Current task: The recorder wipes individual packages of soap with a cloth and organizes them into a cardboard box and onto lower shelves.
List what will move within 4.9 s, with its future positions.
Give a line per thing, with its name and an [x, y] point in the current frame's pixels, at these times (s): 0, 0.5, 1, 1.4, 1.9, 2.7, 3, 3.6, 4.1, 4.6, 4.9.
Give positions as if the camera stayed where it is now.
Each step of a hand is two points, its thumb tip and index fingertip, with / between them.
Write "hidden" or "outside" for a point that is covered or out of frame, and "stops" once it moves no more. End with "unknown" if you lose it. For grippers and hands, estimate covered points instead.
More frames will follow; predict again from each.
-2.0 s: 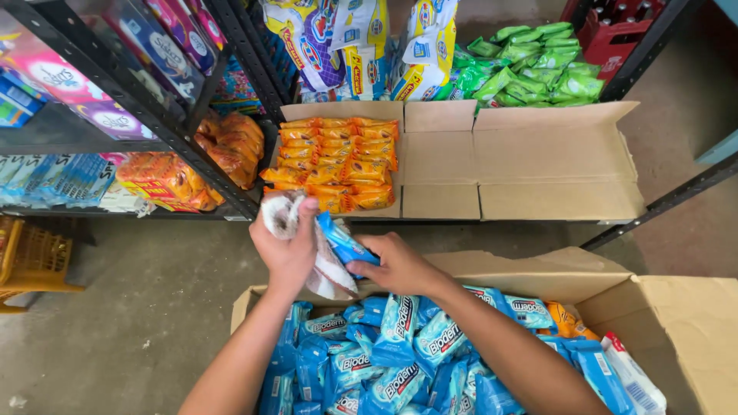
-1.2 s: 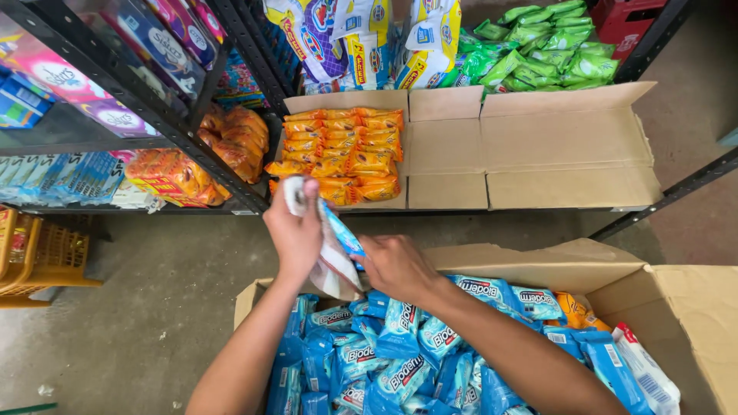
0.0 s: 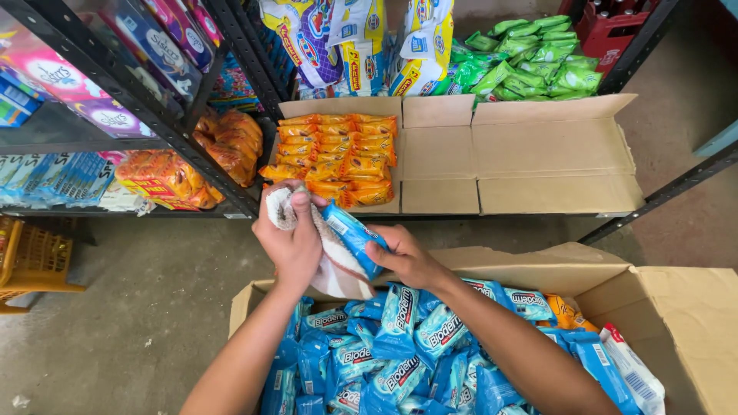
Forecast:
white and brown striped cloth: [323, 248] [318, 236] [328, 245] [332, 251] [353, 211] [363, 382] [423, 297] [441, 394] outside [367, 368] [355, 364]
strip of blue Bioderm soap packs: [353, 237] [358, 230] [360, 233] [358, 223] [401, 176] [517, 201] [503, 251] [530, 348] [450, 385] [439, 333] [428, 325]
left hand: [304, 187]/[307, 183] [335, 204]/[335, 196] [350, 213]/[336, 214] [334, 200]/[334, 209] [371, 156]/[357, 141] [392, 343]/[383, 315] [485, 276]/[467, 172] [530, 346]/[493, 226] [474, 387]/[439, 291] [431, 383]/[407, 312] [411, 375]/[388, 309]
right hand: [365, 243]/[371, 262] [361, 235]/[371, 262] [356, 246]/[362, 253] [382, 210]/[387, 207] [399, 194]/[373, 229] [534, 138]/[544, 90] [494, 207]/[500, 171] [535, 372]/[536, 377] [471, 405]/[438, 348] [478, 323]/[462, 288] [469, 324]/[469, 261]

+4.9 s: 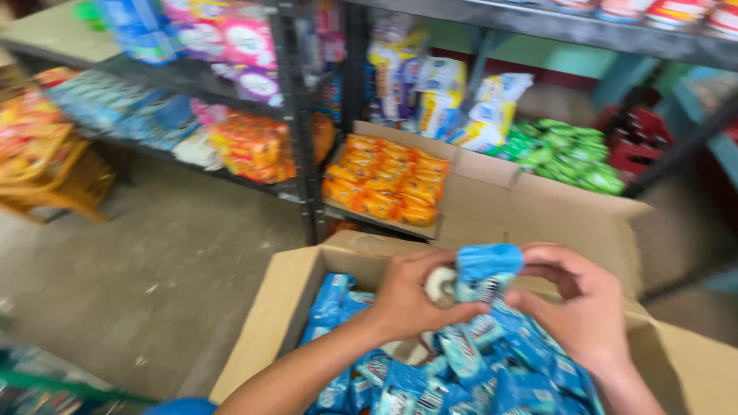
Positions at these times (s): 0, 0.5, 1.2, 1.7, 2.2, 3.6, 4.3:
white and brown striped cloth: [434, 295] [438, 294] [459, 303] [463, 226] [509, 241] [379, 273] [461, 246]
strip of blue Bioderm soap packs: [487, 288] [515, 264] [475, 284] [530, 265] [502, 276] [466, 305] [458, 333]
left hand: [478, 309]/[469, 261] [473, 308]/[461, 264] [515, 231]/[486, 245] [469, 178]/[485, 166] [532, 224]/[543, 196] [397, 222]/[377, 221] [485, 273]/[481, 243]
right hand: [511, 304]/[523, 256] [505, 239]/[495, 221] [467, 310]/[469, 274] [567, 254]/[523, 237] [524, 249]/[487, 235] [462, 311]/[448, 294] [443, 308]/[444, 281]

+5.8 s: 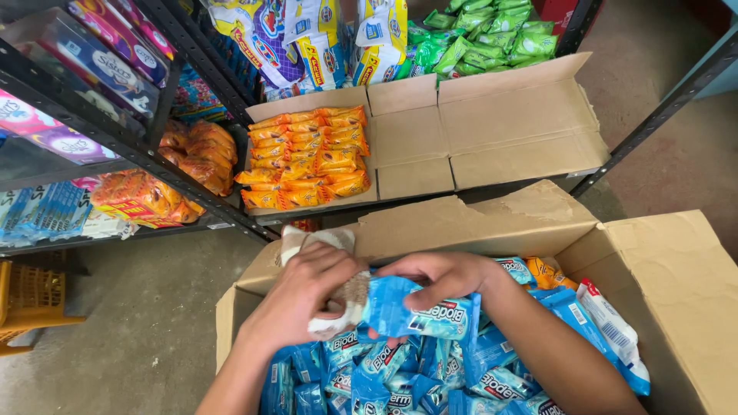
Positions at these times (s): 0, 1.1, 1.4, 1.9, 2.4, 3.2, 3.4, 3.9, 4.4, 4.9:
white and brown striped cloth: [332, 280] [354, 305] [392, 292] [352, 301] [354, 263] [369, 295] [302, 274] [332, 413] [322, 371] hidden
strip of blue Bioderm soap packs: [409, 309] [434, 231] [405, 248] [401, 289] [380, 284] [378, 281] [362, 306] [415, 300] [419, 144] [395, 147]
left hand: [350, 316]/[361, 271] [342, 263]/[343, 252] [451, 280]/[423, 209] [416, 271]/[403, 261] [416, 289]/[388, 199] [401, 271]/[377, 207] [333, 225]/[329, 219] outside/[356, 283] [400, 225]/[393, 214] [394, 185]/[379, 179]
right hand: [419, 310]/[374, 293] [457, 208]/[411, 198] [423, 241]/[375, 215] [403, 336]/[381, 245] [385, 260]/[369, 253] [373, 310]/[356, 277] [368, 323]/[357, 290] [401, 331]/[379, 300] [425, 78]/[424, 61] [381, 117]/[402, 95]

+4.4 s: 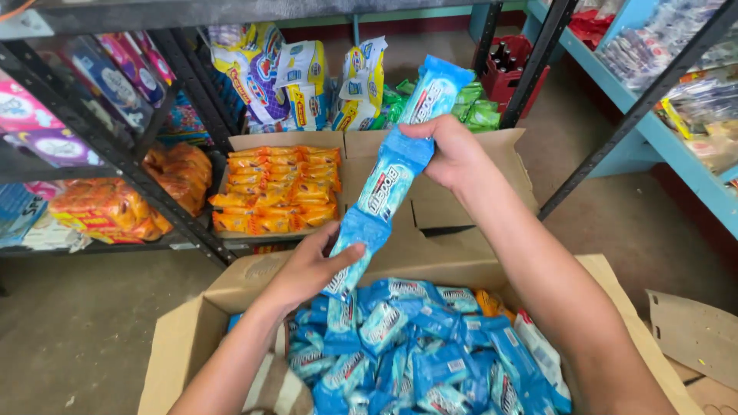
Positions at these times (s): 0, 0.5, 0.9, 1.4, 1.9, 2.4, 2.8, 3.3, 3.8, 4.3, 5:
strip of blue Bioderm soap packs: [390, 184] [364, 189] [362, 190] [353, 195] stops
left hand: [367, 251]/[361, 242] [361, 224]/[347, 218] [365, 225]/[347, 214] [370, 249]/[353, 220] [353, 251]/[350, 224] [362, 249]/[363, 218] [362, 247]/[362, 218] [361, 243]/[363, 221] [361, 243]/[365, 225] [361, 241]/[366, 221] [367, 255]/[370, 227]
right hand: [399, 132]/[399, 119] [355, 162]/[376, 146] [355, 178]/[365, 167] [354, 182]/[362, 179] [358, 174]/[366, 159] [349, 182]/[364, 171] [358, 181]/[365, 180] [353, 183]/[360, 173] [354, 181]/[355, 160] [357, 178]/[356, 161] [371, 199]/[365, 170]

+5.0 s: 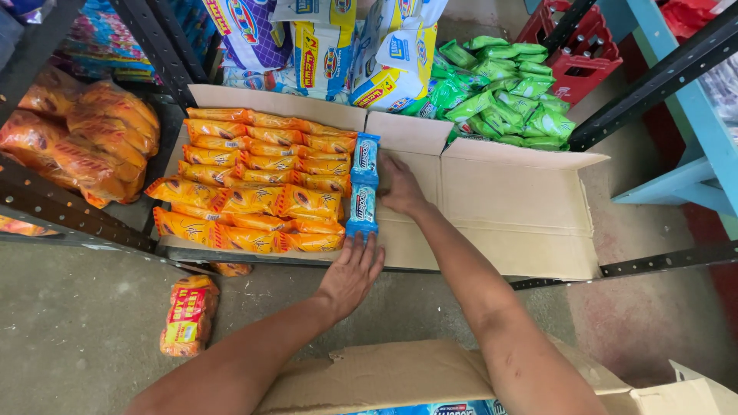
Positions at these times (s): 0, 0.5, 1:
left hand: [370, 282]/[381, 247] [388, 261]/[376, 222] [368, 233]/[354, 203]
right hand: [381, 197]/[380, 155] [392, 155]/[391, 151] [424, 137]/[415, 145]

